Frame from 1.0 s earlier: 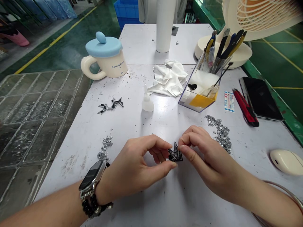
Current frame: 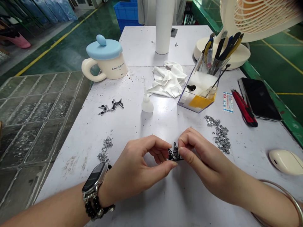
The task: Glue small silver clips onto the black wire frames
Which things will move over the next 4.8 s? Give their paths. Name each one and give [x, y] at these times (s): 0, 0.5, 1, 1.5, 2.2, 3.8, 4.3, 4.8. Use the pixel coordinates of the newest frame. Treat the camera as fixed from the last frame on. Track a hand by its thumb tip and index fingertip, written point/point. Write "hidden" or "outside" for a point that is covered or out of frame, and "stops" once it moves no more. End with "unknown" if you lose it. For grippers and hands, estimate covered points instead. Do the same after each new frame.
black wire frame: [175, 154] [174, 155] [173, 158] [176, 158] [175, 167] [171, 165] stops
thin black applicator stick: [217, 81] [217, 81] [217, 81] [217, 81] [217, 81] [244, 112] [205, 137] [244, 111]
left hand: [174, 164]/[172, 152] [167, 167]/[168, 147] [176, 169]/[176, 145] [178, 164]/[177, 159] [175, 171]/[172, 167] [171, 170]/[166, 163] stops
right hand: [182, 148]/[183, 156] [186, 166]/[186, 139] [184, 163]/[184, 148] [180, 167]/[181, 153] [180, 172]/[178, 157] unknown

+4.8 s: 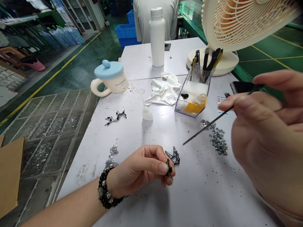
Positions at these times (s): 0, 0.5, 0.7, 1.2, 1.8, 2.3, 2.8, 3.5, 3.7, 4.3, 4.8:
black wire frame: [169, 168] [168, 168] [168, 165] [167, 160] [167, 160] [168, 157] [172, 158] [173, 165] stops
black wire frame: hidden hidden hidden hidden hidden hidden hidden hidden [117, 131] [137, 143] [165, 159]
thin black applicator stick: [219, 117] [215, 85] [206, 89] stops
left hand: [168, 169]/[164, 165] [168, 170]/[163, 167] [167, 166]/[163, 163] [168, 163]/[167, 161] [171, 164]/[166, 161] [169, 161]/[168, 156] [148, 132]/[146, 125] [116, 122]/[116, 125] [121, 125]/[119, 129] [130, 140]/[122, 143] [167, 159]/[161, 149]
right hand: [239, 102]/[265, 76] [217, 89]/[230, 64] [196, 121]/[205, 102] [172, 163]/[172, 154] [168, 161]/[170, 153] [171, 157]/[174, 149] [179, 149]/[177, 147] [186, 144]/[184, 144] [187, 143]/[184, 142] [186, 143]/[183, 142] [168, 158]/[171, 163]

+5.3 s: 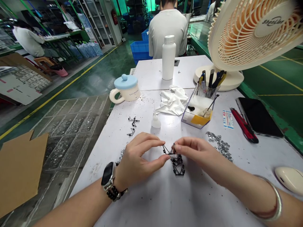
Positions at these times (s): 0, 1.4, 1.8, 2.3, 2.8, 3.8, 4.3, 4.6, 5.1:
black wire frame: [169, 151] [181, 175] [180, 175] [180, 176] [180, 174] [181, 173] [181, 173] [183, 188] [186, 217]
small white glue bottle: [156, 122] [229, 162] [228, 162] [230, 164] [243, 159] [240, 161] [195, 135] [182, 128] [162, 124]
left hand: [168, 156]/[166, 144] [178, 183]/[177, 166] [179, 182]/[179, 166] [179, 182]/[178, 167] [178, 179]/[179, 164] [179, 179]/[179, 165] [178, 179]/[178, 165] [182, 196]/[181, 178] [187, 224]/[184, 201]
right hand: [175, 143]/[174, 148] [215, 158]/[220, 155] [212, 160]/[216, 155] [216, 161]/[220, 158] [235, 148]/[241, 161] [219, 155]/[225, 156] unknown

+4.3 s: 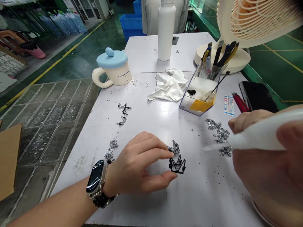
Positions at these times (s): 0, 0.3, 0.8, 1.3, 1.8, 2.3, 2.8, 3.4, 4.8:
black wire frame: [178, 167] [181, 184] [183, 215] [182, 213] [174, 169] [173, 160] [171, 159] [167, 160] [169, 161]
small white glue bottle: [195, 124] [179, 116] [157, 111] [157, 106] stops
small silver clip: hidden hidden hidden hidden [185, 138] [189, 144] [175, 157] [169, 157] [171, 159]
left hand: [175, 174]/[175, 158] [179, 193]/[178, 173] [184, 223]/[181, 197] [182, 224]/[177, 198] [172, 176]/[171, 163] [171, 165]/[171, 153] [170, 163]/[168, 153] [170, 163]/[167, 155] [171, 165]/[167, 157]

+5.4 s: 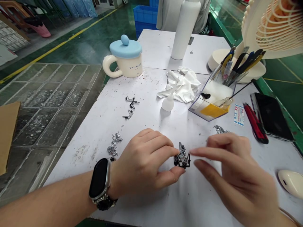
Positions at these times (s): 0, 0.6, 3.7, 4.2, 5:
black wire frame: [183, 161] [188, 159] [183, 159] [184, 158] [181, 150]
left hand: [182, 165]/[179, 155] [184, 166]/[184, 149] [176, 162]/[178, 160] [178, 162]/[179, 162] [180, 149]/[175, 151]
right hand: [201, 160]/[194, 154] [194, 162]/[195, 149] unknown

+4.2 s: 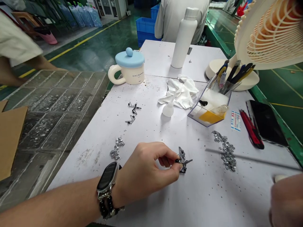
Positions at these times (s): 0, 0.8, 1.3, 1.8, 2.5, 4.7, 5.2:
black wire frame: [184, 162] [181, 154] [184, 150] [183, 150] [182, 148] [181, 155] [180, 153]
left hand: [177, 166]/[179, 165] [179, 153]/[175, 155] [180, 157]/[179, 136] [175, 154]/[179, 141] [173, 152]/[178, 141] [183, 167]/[177, 146] unknown

